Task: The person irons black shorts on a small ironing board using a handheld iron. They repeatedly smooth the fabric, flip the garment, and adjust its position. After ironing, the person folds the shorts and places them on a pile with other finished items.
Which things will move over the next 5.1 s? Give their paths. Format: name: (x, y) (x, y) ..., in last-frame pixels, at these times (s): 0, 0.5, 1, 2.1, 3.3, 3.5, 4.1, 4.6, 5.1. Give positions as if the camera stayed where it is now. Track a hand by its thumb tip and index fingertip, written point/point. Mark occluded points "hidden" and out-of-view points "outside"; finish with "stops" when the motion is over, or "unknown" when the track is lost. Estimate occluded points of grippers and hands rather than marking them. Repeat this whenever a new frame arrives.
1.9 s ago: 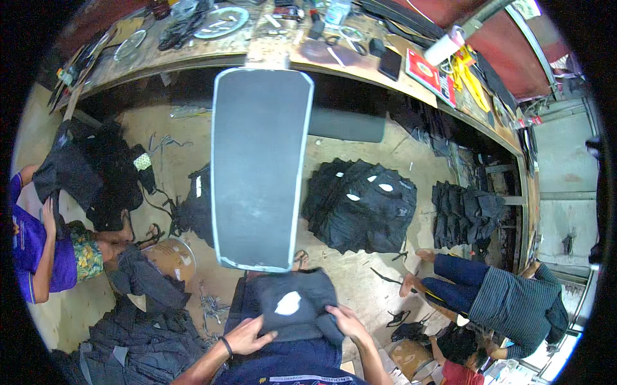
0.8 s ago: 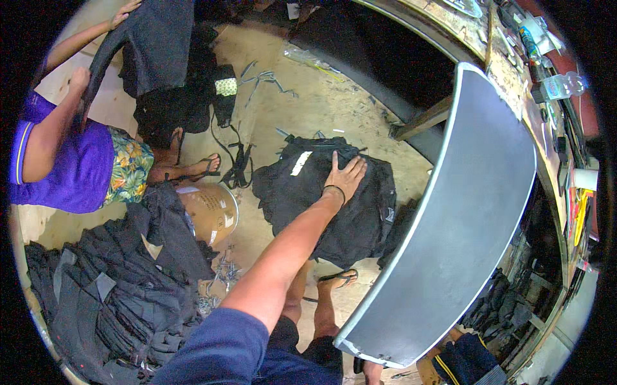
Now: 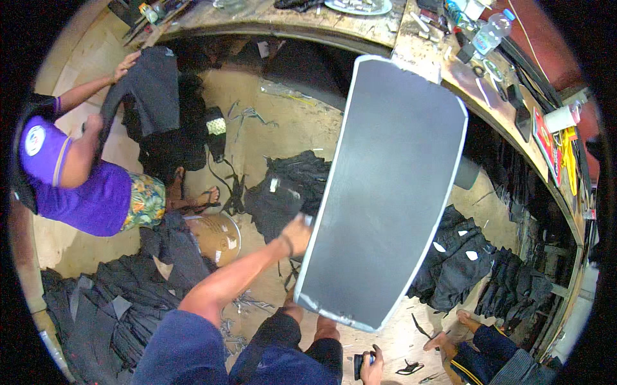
small blue-black handheld iron: (362, 366) (369, 353) (404, 309) (413, 235) (373, 157) (395, 127) (387, 195) (372, 133) (453, 132)
black shorts with white pocket: (281, 207) (305, 313) (352, 265) (365, 180) (394, 163) (388, 155) (389, 167) (395, 160) (377, 155)
left hand: (313, 239)/(318, 230) (313, 323)/(288, 318) (373, 318)/(388, 275) (419, 152)/(419, 130) (448, 105)/(427, 80) (448, 104)/(427, 79) (445, 101)/(423, 77) (446, 102)/(425, 75) (362, 106)/(336, 93)
right hand: (362, 355)/(373, 345) (358, 343)/(365, 328) (410, 281)/(423, 258) (431, 196)/(434, 196) (359, 162)/(380, 147) (378, 139)/(396, 123) (373, 183)/(391, 170) (358, 138)/(381, 128) (426, 131)/(456, 132)

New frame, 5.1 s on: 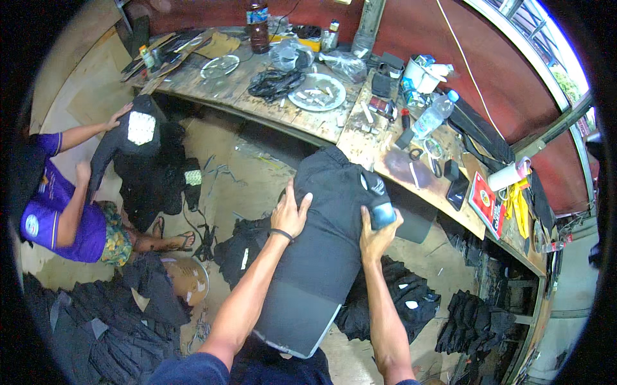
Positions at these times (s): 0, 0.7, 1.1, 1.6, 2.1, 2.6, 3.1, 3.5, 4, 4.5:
small blue-black handheld iron: (382, 213) (319, 331) (374, 242) (382, 200) (340, 253) (327, 295) (315, 277) (313, 253) (290, 260) (312, 229)
black shorts with white pocket: (323, 226) (309, 306) (311, 276) (331, 231) (336, 232) (330, 231) (333, 225) (336, 222) (338, 224) (338, 219)
left hand: (304, 196)/(287, 182) (255, 347)/(247, 319) (328, 260)/(288, 208) (357, 194)/(330, 148) (361, 189)/(333, 159) (361, 184)/(349, 151) (346, 196)/(365, 182) stops
right hand: (358, 214)/(386, 212) (294, 329)/(326, 319) (352, 243)/(389, 232) (366, 201)/(388, 197) (332, 255)/(345, 244) (315, 304)/(328, 295) (305, 269)/(318, 260) (300, 257)/(314, 249) (283, 253)/(296, 245) (297, 253)/(309, 245)

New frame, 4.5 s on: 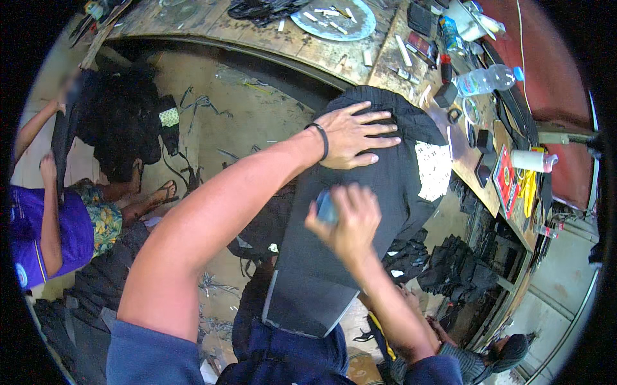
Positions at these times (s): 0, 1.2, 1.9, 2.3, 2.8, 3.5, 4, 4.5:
small blue-black handheld iron: (328, 207) (356, 291) (345, 239) (323, 226) (385, 220) (321, 335) (329, 277) (338, 186)
black shorts with white pocket: (357, 188) (336, 240) (338, 220) (338, 209) (344, 209) (275, 284) (316, 193) (321, 183)
left hand: (374, 158)/(399, 141) (284, 249)/(266, 216) (373, 188)/(370, 134) (352, 178)/(350, 112) (356, 162)/(343, 100) (251, 305)/(247, 283) (373, 204)/(396, 165) (385, 191)/(380, 153)
right hand: (310, 237)/(325, 229) (345, 287)/(356, 288) (329, 247)/(345, 233) (315, 226)/(326, 209) (364, 219)/(376, 209) (318, 326)/(338, 317) (315, 274)/(347, 257) (315, 194)/(344, 181)

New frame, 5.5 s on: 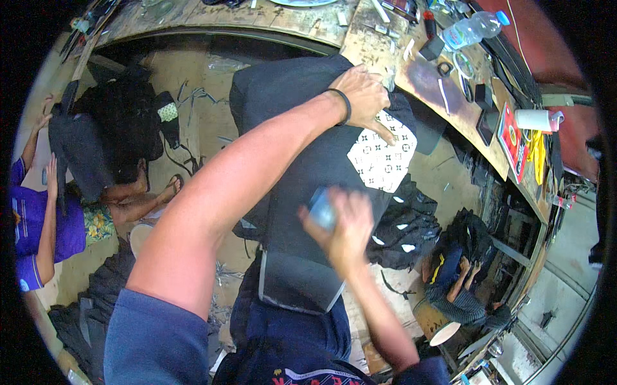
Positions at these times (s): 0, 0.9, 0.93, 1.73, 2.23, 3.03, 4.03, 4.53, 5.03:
small blue-black handheld iron: (322, 209) (327, 220) (321, 237) (381, 213) (379, 197) (366, 176) (396, 121) (326, 178) (303, 245)
black shorts with white pocket: (313, 159) (325, 163) (326, 160) (329, 179) (328, 189) (322, 202) (328, 165) (341, 150) (340, 159)
left hand: (385, 145)/(369, 104) (379, 140)/(383, 80) (379, 140)/(384, 81) (281, 170)/(272, 151) (286, 169)/(278, 151) (310, 137)/(286, 118) (346, 120)/(328, 96) (368, 108)/(340, 38) (377, 100)/(321, 74)
right hand: (303, 213)/(330, 194) (311, 231)/(334, 216) (309, 237)/(330, 219) (358, 214)/(373, 206) (381, 192)/(385, 178) (349, 172)/(386, 166) (377, 119)/(399, 121) (320, 172)/(347, 146) (294, 228)/(305, 200)

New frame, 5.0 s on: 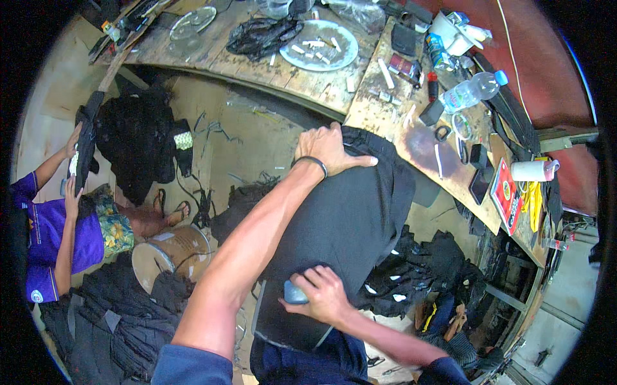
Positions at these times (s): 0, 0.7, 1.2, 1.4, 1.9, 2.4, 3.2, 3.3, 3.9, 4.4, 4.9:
small blue-black handheld iron: (296, 292) (319, 282) (317, 245) (325, 197) (397, 223) (331, 379) (341, 365) (338, 365) (286, 363) (352, 321) (362, 304)
black shorts with white pocket: (337, 217) (342, 214) (340, 212) (334, 230) (337, 210) (296, 366) (396, 297) stops
black shorts with white pocket and logo: (241, 207) (241, 207) (241, 207) (241, 207) (241, 207) (241, 207) (241, 207) (261, 235) (259, 352) (285, 326) (309, 265)
left hand: (374, 166)/(328, 136) (371, 163)/(325, 131) (377, 165)/(336, 104) (378, 165)/(339, 106) (326, 159)/(296, 129) (277, 376)/(276, 352) (280, 265)/(277, 253) (284, 238)/(285, 226) (268, 371)/(257, 362) (297, 275)/(284, 261) (348, 270)/(362, 234)
right hand: (289, 276)/(301, 253) (308, 283)/(322, 266) (307, 241)/(324, 225) (299, 247)/(314, 229) (399, 210)/(398, 211) (333, 367)/(331, 359) (340, 357)/(357, 350) (337, 358)/(348, 350) (282, 363)/(286, 347) (344, 305)/(353, 301) (347, 284)/(359, 294)

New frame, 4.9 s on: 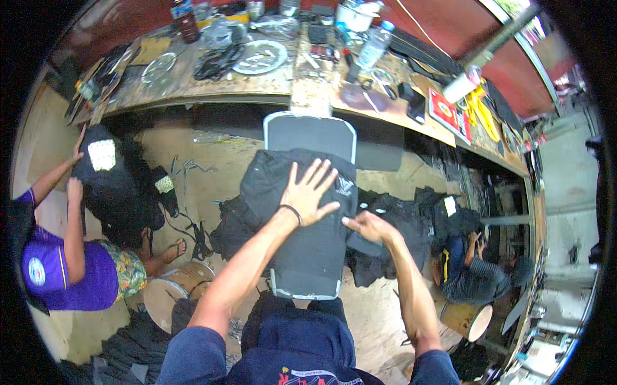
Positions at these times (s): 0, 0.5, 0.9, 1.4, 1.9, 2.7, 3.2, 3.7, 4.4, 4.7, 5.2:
small blue-black handheld iron: (364, 243) (337, 244) (322, 261) (299, 223) (306, 266) (355, 189) (238, 254) (325, 132) (333, 202) (328, 219) (312, 266)
black shorts with white pocket and logo: (301, 207) (347, 242) (344, 212) (266, 169) (271, 172) (259, 236) (299, 269) (286, 174) (289, 162) (277, 163) (264, 168)
left hand: (336, 210)/(334, 173) (302, 213)/(293, 200) (325, 206)/(325, 194) (328, 195)/(319, 175) (328, 194)/(317, 176) (287, 212)/(262, 205) (255, 274)/(245, 263) (305, 168)/(258, 153) (331, 182)/(308, 132) (331, 180)/(312, 131) (335, 181)/(331, 134)
right hand: (342, 226)/(358, 237) (330, 229)/(340, 237) (301, 265)/(320, 241) (288, 234)/(300, 220) (295, 256)/(304, 242) (332, 210)/(354, 189) (242, 278)/(248, 247) (311, 144)/(333, 127) (322, 215)/(336, 203) (316, 239)/(326, 226) (299, 259)/(307, 245)

